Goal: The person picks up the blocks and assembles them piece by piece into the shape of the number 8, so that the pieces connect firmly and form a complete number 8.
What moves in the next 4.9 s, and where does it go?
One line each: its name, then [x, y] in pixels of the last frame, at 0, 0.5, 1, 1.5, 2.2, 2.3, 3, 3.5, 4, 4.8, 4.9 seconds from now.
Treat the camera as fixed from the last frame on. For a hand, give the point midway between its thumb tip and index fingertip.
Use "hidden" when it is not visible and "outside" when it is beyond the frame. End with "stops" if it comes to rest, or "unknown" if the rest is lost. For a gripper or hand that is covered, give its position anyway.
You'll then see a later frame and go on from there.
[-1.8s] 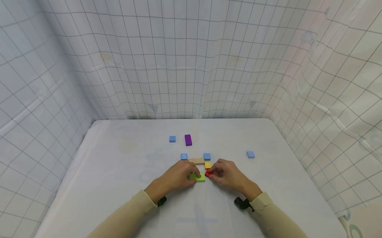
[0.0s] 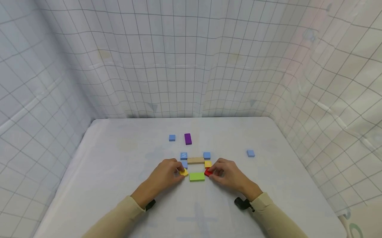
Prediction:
left hand: [177, 175] [178, 175] [179, 175] [177, 170] [175, 165] [174, 166] [174, 166] [174, 163] [175, 155] stops
right hand: [204, 175] [203, 175] [204, 174] [205, 170] [205, 165] [205, 165] [205, 165] [205, 163] [203, 155] stops

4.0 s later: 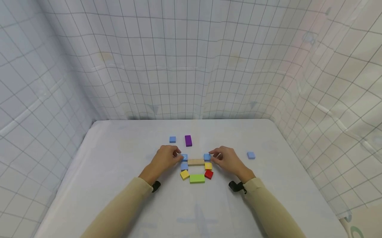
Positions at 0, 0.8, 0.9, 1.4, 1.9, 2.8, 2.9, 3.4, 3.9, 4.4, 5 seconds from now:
light blue square block: [251, 155] [251, 155] [251, 155] [251, 155] [251, 155] [251, 155] [250, 154] [244, 155] [233, 154] [225, 152] [213, 150]
right hand: [204, 157] [203, 157] [203, 157] [203, 157] [221, 151] [242, 155] [242, 155] [237, 155] [227, 153] [218, 151] [207, 149]

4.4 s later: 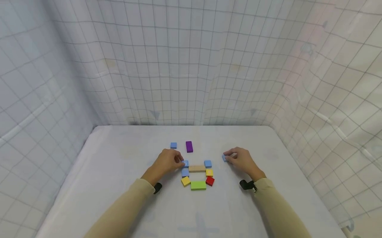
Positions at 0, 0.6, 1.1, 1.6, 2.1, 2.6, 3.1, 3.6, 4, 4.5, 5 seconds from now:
light blue square block: [226, 158] [214, 156] [210, 156] [207, 156] stops
left hand: [177, 164] [178, 162] [179, 163] [179, 163] [178, 163] [179, 163] [179, 163] [179, 163] [174, 153] [168, 143] [168, 144]
right hand: [219, 157] [208, 155] [203, 154] [201, 155] stops

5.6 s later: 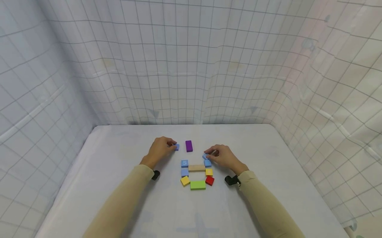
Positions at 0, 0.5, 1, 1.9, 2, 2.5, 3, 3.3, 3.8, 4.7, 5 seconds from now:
light blue square block: [176, 147] [179, 149] [181, 152] [185, 154] stops
left hand: [170, 145] [172, 147] [174, 149] [177, 152] stops

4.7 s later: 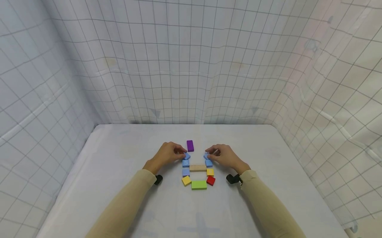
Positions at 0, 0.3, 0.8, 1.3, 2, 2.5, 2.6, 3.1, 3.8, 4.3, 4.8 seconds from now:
purple rectangular block: [190, 145] [190, 145] [190, 145] [190, 146] [193, 148] [195, 151] [195, 151] [196, 152] stops
right hand: [201, 155] [198, 151] [186, 146] [182, 148] [187, 150] [189, 150] [189, 150] [189, 151] stops

